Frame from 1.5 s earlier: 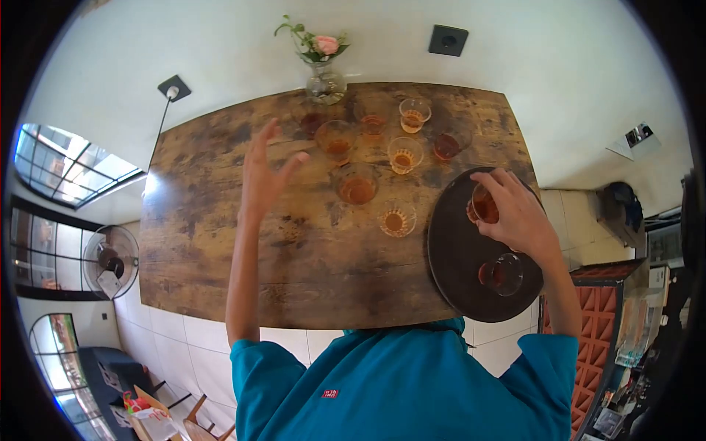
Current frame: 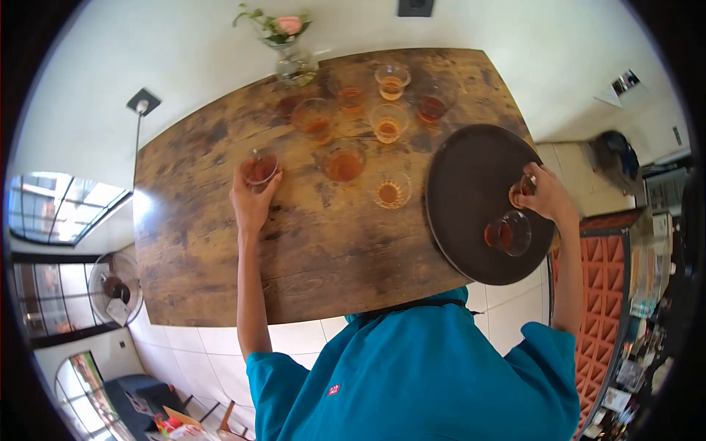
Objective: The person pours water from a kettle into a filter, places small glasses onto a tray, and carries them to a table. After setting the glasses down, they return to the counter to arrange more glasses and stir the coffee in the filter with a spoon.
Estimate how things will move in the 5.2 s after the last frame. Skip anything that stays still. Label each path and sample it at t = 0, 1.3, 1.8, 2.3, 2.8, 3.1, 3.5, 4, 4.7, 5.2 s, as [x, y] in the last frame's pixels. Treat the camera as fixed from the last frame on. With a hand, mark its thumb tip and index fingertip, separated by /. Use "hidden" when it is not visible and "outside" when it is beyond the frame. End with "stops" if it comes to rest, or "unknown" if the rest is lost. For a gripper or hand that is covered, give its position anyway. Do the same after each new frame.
round dark serving tray: [489, 204] [489, 204] [489, 204] [489, 204] [489, 204] [489, 204] [489, 204] [487, 206] [607, 238] [632, 203]
ribbed glass of reddish coffee: [259, 171] [272, 194] [273, 174] [257, 175] [249, 183] [247, 183] [252, 182] [306, 183] hidden hidden
ribbed glass of reddish coffee: [524, 191] [258, 138] [257, 138] [257, 138] [257, 138] [257, 138] [257, 138] [257, 138] hidden hidden
smooth glass of dark coffee: [507, 234] [507, 234] [508, 234] [474, 204] [293, 176] [287, 174] [296, 177] [296, 177] hidden hidden
left hand: [277, 174]/[255, 160] [294, 202]/[265, 176] [294, 183]/[269, 171] [277, 181]/[248, 169] [269, 190]/[248, 179] [267, 192]/[245, 180] [266, 202]/[240, 186] [440, 245]/[421, 220] [596, 230]/[588, 205] [625, 183]/[618, 170]
right hand: [519, 197]/[528, 171] [292, 198]/[266, 166] [505, 238]/[518, 187] [480, 231]/[474, 181] [298, 195]/[272, 157] [298, 197]/[273, 159] [348, 192]/[332, 144] [548, 233]/[555, 219] [617, 274]/[620, 266] [636, 241]/[629, 236]

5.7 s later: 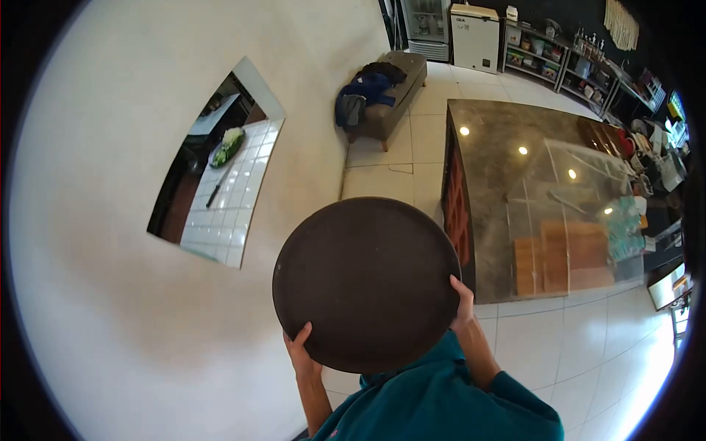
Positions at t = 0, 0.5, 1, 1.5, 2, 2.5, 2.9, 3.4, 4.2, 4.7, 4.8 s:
round dark serving tray: [366, 284] [367, 151] [384, 85] [418, 42] [490, 51] [523, 121] [535, 145] [548, 138] stops
left hand: [310, 325]/[298, 306] [311, 163]/[318, 161] [338, 81]/[346, 84] [383, 38]/[389, 44] [470, 31]/[477, 38] [538, 87]/[544, 99] [554, 109]/[558, 121] [575, 45]/[577, 50] [589, 38]/[589, 38] stops
right hand: [451, 276]/[428, 275] [427, 128]/[411, 128] [429, 78]/[421, 81] [445, 39]/[440, 45] [502, 55]/[505, 62] [489, 118]/[483, 125] [497, 145]/[487, 146] [589, 61]/[590, 61] [594, 45]/[594, 45] stops

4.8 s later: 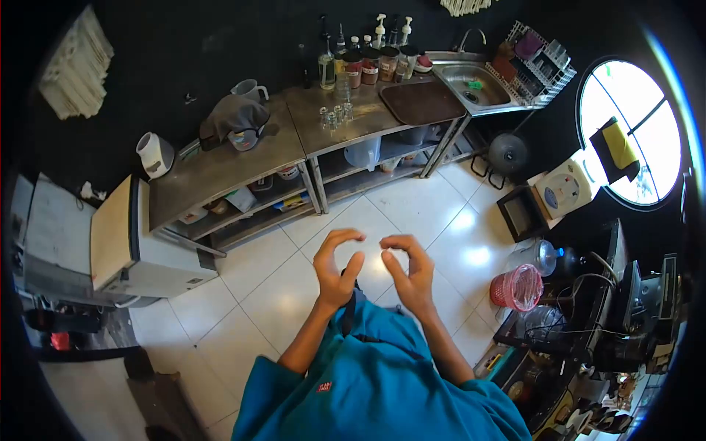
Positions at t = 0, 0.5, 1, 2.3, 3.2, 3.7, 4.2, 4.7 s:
clear drinking glass: [343, 84] [343, 84] [344, 83] [309, 78] [453, 198] [515, 347] [556, 434] outside
clear drinking glass: [343, 88] [343, 88] [344, 86] [301, 81] [453, 189] [540, 328] [582, 404] outside
clear drinking glass: [343, 93] [343, 93] [344, 90] [293, 88] [449, 182] [543, 315] [586, 395] [600, 440]
left hand: [359, 253]/[355, 236] [348, 135]/[339, 126] [339, 95]/[328, 87] [285, 75]/[287, 77] [461, 188]/[453, 189] [554, 322]/[547, 319] [598, 378]/[596, 365] outside/[596, 440]
right hand: [385, 254]/[385, 244] [369, 133]/[371, 126] [338, 87]/[350, 70] [332, 43]/[331, 44] [443, 193]/[468, 189] [527, 353]/[525, 335] [567, 423]/[556, 437] outside

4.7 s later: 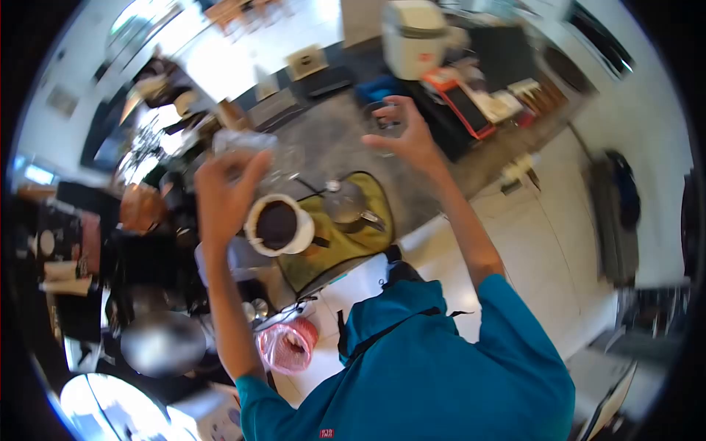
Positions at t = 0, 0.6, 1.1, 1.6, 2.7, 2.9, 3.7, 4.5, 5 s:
clear drinking glass: [386, 125] [331, 129] hidden hidden [329, 129] [326, 129] [323, 121] hidden hidden
clear drinking glass: [256, 149] [295, 134] [298, 136] [301, 137] [306, 139] [306, 139] [306, 139] hidden hidden
clear drinking glass: [235, 147] [285, 123] [276, 136] [269, 148] [280, 148] [282, 148] [283, 144] hidden hidden
left hand: [262, 155]/[257, 168] [301, 128]/[292, 131] [294, 118]/[286, 130] [277, 145]/[271, 149] [287, 160]/[282, 132] [290, 166]/[283, 133] [287, 162]/[282, 124] [532, 46]/[557, 69] [598, 420]/[587, 422]
right hand: [366, 142]/[388, 102] [329, 146]/[329, 114] [289, 145]/[280, 104] [302, 151]/[293, 119] [330, 147]/[320, 120] [325, 145]/[317, 119] [325, 142]/[316, 104] [496, 244]/[493, 195] [570, 438]/[577, 432]

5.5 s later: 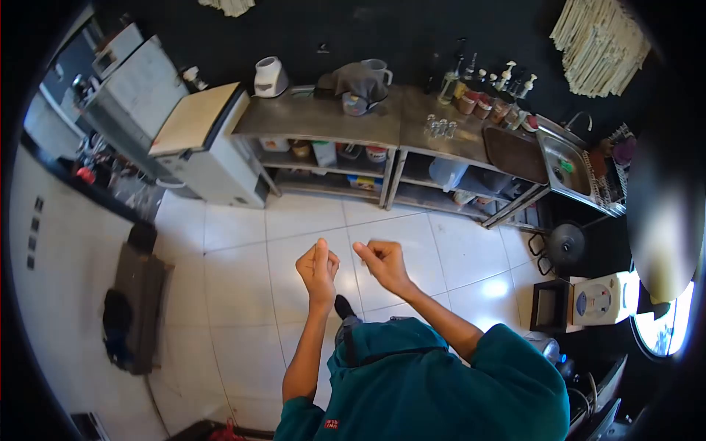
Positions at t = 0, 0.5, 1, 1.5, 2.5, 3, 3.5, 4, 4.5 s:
small clear shot glass: [451, 129] [451, 129] [439, 127] [451, 134] [455, 289] [454, 398] outside outside outside
small clear shot glass: [442, 127] [442, 127] [436, 123] [431, 123] [485, 279] [489, 374] outside outside hidden
small clear shot glass: [436, 130] [436, 130] [433, 130] [421, 124] [487, 272] [496, 373] outside outside outside
small clear shot glass: [430, 122] [430, 122] [432, 121] [427, 120] [494, 288] [498, 390] outside outside hidden
left hand: [321, 241]/[335, 257] [409, 187]/[407, 167] [440, 131]/[430, 111] [435, 121]/[431, 117] [480, 279]/[483, 294] [492, 383]/[490, 389] outside outside unknown
right hand: [355, 247]/[361, 263] [439, 192]/[452, 175] [441, 131]/[439, 118] [451, 124]/[450, 132] [484, 298]/[482, 295] [440, 369]/[433, 366] outside outside outside

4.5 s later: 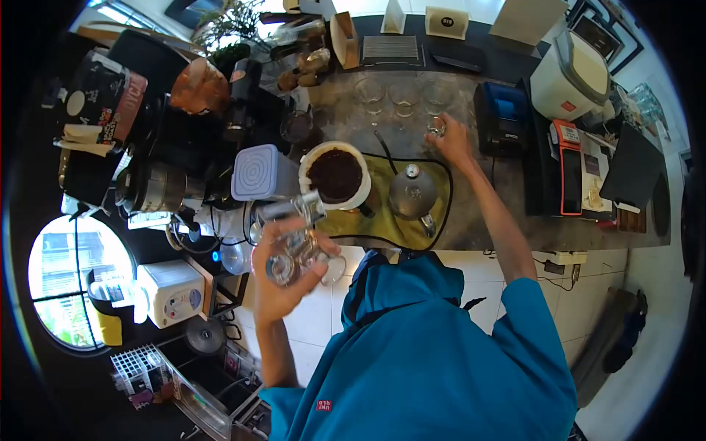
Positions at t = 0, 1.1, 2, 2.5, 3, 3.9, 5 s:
small clear shot glass: [323, 266] [411, 125] [418, 133] stops
small clear shot glass: [289, 261] [344, 81] [385, 85] [397, 92] [397, 131] [394, 137] [394, 137]
small clear shot glass: [292, 211] [312, 53] [334, 39] [289, 61] [334, 98] [364, 123] hidden
left hand: [325, 266]/[303, 222] [347, 79]/[346, 63] [370, 58]/[369, 53] [330, 72]/[315, 61] [342, 118]/[343, 100] [362, 144]/[374, 126] [246, 252]/[253, 246]
right hand: [428, 140]/[438, 126] [401, 134]/[405, 107] [365, 78]/[381, 67] [385, 95]/[385, 72] [391, 136]/[382, 116] [450, 151]/[455, 138] [301, 114]/[298, 113]

